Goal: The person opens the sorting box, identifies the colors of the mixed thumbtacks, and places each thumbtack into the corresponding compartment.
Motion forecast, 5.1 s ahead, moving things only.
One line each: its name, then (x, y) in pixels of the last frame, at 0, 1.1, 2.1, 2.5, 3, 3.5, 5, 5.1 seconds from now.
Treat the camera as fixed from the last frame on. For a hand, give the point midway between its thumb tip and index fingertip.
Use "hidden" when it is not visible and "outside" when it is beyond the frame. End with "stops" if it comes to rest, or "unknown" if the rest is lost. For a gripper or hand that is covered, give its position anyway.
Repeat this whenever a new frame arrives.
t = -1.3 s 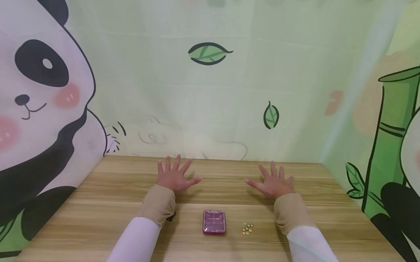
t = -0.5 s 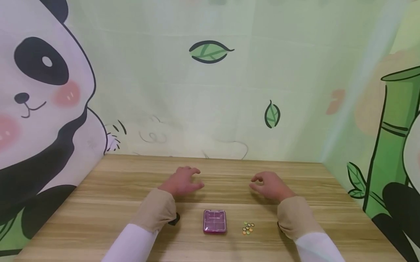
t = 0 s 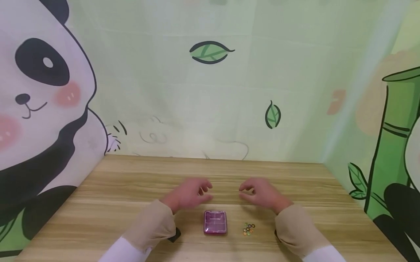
left hand: (210, 188) (213, 217) (213, 215) (214, 213) (215, 211) (215, 212) (215, 207) (214, 208)
right hand: (235, 188) (216, 217) (216, 220) (216, 220) (216, 220) (216, 217) (217, 198) (217, 196)

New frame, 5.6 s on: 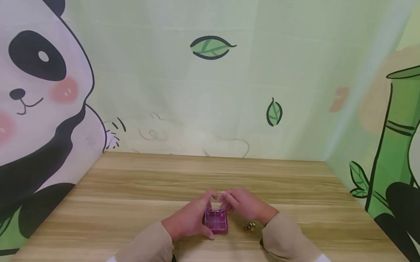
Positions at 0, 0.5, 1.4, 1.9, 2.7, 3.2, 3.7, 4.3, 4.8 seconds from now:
green thumbtack: (249, 224) (249, 224) (249, 224) (249, 224) (249, 224) (248, 223) (245, 217) (238, 199) (234, 199)
right hand: (218, 194) (217, 193) (218, 194) (224, 195) (245, 213) (245, 215) (240, 210) (233, 195) (230, 195)

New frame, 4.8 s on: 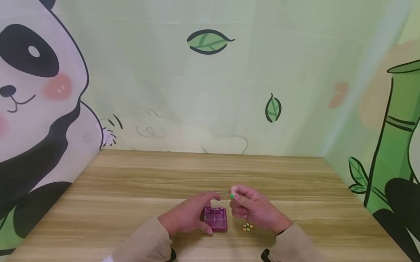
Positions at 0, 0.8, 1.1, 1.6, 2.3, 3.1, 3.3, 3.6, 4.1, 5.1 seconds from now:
green thumbtack: (232, 196) (238, 196) (240, 198) (240, 201) (239, 200) (227, 193) (223, 191) (214, 198) hidden hidden
right hand: (229, 192) (237, 194) (237, 196) (237, 200) (237, 199) (227, 194) (222, 190) (211, 192) (206, 205) (211, 207)

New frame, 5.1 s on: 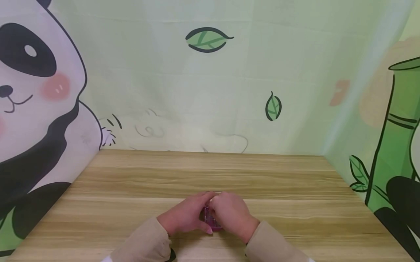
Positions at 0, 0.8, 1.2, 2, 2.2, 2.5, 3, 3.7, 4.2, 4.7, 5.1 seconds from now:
right hand: (211, 206) (210, 205) (208, 204) (213, 210) (215, 213) (225, 212) (239, 218) (240, 220) (240, 221) (241, 221) (236, 217)

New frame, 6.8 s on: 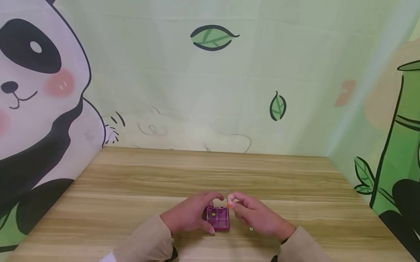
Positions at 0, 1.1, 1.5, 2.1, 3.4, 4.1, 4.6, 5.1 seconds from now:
orange thumbtack: (230, 207) (235, 205) (235, 203) (236, 205) (222, 208) (223, 212) stops
right hand: (226, 200) (235, 202) (235, 201) (236, 202) (219, 203) (220, 207) stops

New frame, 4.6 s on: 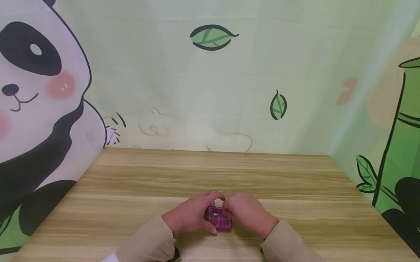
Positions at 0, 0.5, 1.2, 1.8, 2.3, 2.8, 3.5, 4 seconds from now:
blue thumbtack: hidden hidden (249, 225) (249, 225) (249, 226) (244, 222) (233, 215) (229, 216)
right hand: (221, 206) (222, 207) (236, 204) (244, 216) (244, 219) (239, 216) (229, 208) (226, 209)

